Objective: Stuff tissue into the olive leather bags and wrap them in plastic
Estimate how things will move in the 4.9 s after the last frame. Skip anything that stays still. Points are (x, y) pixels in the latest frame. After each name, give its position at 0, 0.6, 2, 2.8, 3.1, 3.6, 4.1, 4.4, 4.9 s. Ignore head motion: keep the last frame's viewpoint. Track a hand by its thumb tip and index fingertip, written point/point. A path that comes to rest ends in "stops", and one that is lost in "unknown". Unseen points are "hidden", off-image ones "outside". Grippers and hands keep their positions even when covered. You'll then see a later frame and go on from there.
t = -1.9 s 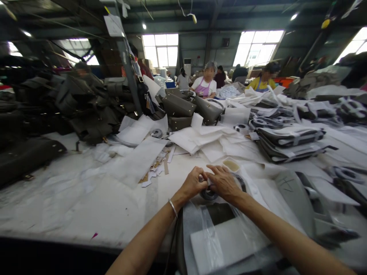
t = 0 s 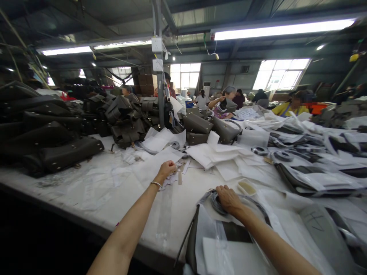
olive bag wrapped in taped white sheets: (227, 244) (227, 244) (227, 244) (227, 244) (227, 244) (227, 244) (241, 259) (233, 247) (222, 230)
small piece of white tissue: (174, 168) (184, 169) (233, 211) (260, 235) (262, 234) (268, 241) (249, 234) (221, 222) (206, 207)
left hand: (178, 165)/(177, 165) (184, 169)/(181, 168) (235, 215)/(234, 208) (274, 250)/(257, 240) (263, 227)/(248, 237) (266, 239)/(264, 255) (196, 196)/(200, 199) (203, 199)/(208, 201) (203, 195)/(204, 198)
right hand: (221, 194)/(218, 195) (195, 176)/(194, 172) (240, 212)/(239, 213) (266, 236)/(267, 240) (269, 244)/(269, 246) (298, 233)/(294, 239) (226, 201)/(231, 207) (212, 209)/(211, 210) (206, 203)/(203, 202)

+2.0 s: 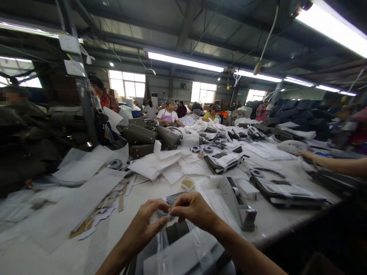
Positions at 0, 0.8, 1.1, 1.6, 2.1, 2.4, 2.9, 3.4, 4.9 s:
olive bag wrapped in taped white sheets: (183, 251) (183, 251) (183, 251) (183, 251) (189, 256) (182, 250) (171, 239) (173, 236) (162, 229)
small piece of white tissue: (167, 215) (185, 225) (186, 223) (186, 227) (183, 228) (166, 231) (151, 224) (157, 220) (150, 214)
left hand: (168, 218)/(169, 211) (192, 232)/(184, 231) (185, 217)/(179, 233) (186, 227)/(189, 242) (141, 216)/(146, 218) (149, 216)/(155, 216) (148, 211)/(150, 215) (140, 202)/(141, 213) (143, 203)/(142, 206)
right hand: (170, 213)/(171, 214) (189, 223)/(189, 226) (189, 229)/(190, 231) (198, 209)/(197, 215) (164, 207)/(170, 211) (157, 223)/(156, 225) (151, 220)/(148, 220) (165, 219)/(162, 221) (138, 202)/(144, 203)

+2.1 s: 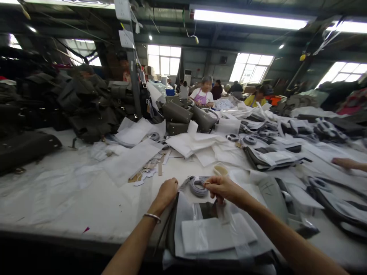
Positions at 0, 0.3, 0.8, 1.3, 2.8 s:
olive bag wrapped in taped white sheets: (215, 229) (210, 222) (201, 210) (203, 209) (196, 201)
small piece of white tissue: (222, 210) (199, 204) (185, 192) (190, 192) (186, 185)
left hand: (177, 184)/(180, 186) (183, 186)/(188, 187) (183, 182)/(184, 185) (178, 172)/(177, 181) (181, 174)/(177, 176)
right hand: (203, 185)/(208, 190) (191, 194)/(190, 195) (186, 189)/(183, 189) (198, 193)/(194, 194) (176, 172)/(180, 174)

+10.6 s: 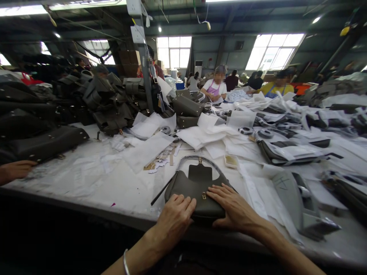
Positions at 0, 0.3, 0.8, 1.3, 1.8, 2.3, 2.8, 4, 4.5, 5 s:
white foam wrapping sheet: (148, 150) (148, 150) (148, 150) (148, 150) (148, 150) (150, 148) (203, 175) (200, 188) stops
left hand: (191, 216)/(196, 200) (187, 215)/(191, 193) (199, 205)/(200, 194) (188, 214)/(191, 197) (167, 189)/(169, 187) (147, 161)/(144, 157) (192, 192)/(200, 185) (190, 207)/(196, 200) (190, 211)/(195, 209) (197, 199)/(201, 199)
right hand: (216, 226)/(206, 192) (219, 223)/(205, 193) (217, 212)/(204, 197) (202, 217)/(194, 192) (200, 217)/(191, 203) (203, 219)/(192, 202) (202, 218)/(194, 199) (204, 208)/(201, 209) (204, 193)/(205, 195) (204, 197)/(206, 201)

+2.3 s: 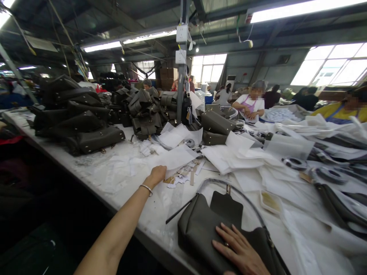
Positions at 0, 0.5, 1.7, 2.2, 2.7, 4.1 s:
white foam wrapping sheet: (174, 160) (233, 214) (227, 230) (226, 229) (226, 227) (223, 219)
left hand: (168, 172)/(166, 168) (215, 232)/(227, 226) (210, 251)/(218, 243) (211, 258)/(217, 259) (220, 243)/(225, 245) unknown
right hand: outside/(213, 244) outside/(215, 241) (229, 262)/(225, 260) (230, 238)/(232, 241) (231, 245)/(232, 251) (224, 245)/(229, 247)

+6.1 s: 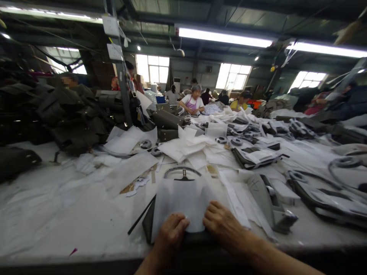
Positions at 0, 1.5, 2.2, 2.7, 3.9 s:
left hand: (184, 225)/(190, 224) (181, 224)/(190, 215) (180, 223)/(187, 221) (184, 227)/(189, 229) (192, 228)/(190, 219)
right hand: (205, 223)/(207, 229) (192, 220)/(187, 218) (195, 213)/(189, 209) (192, 221)/(191, 225) unknown

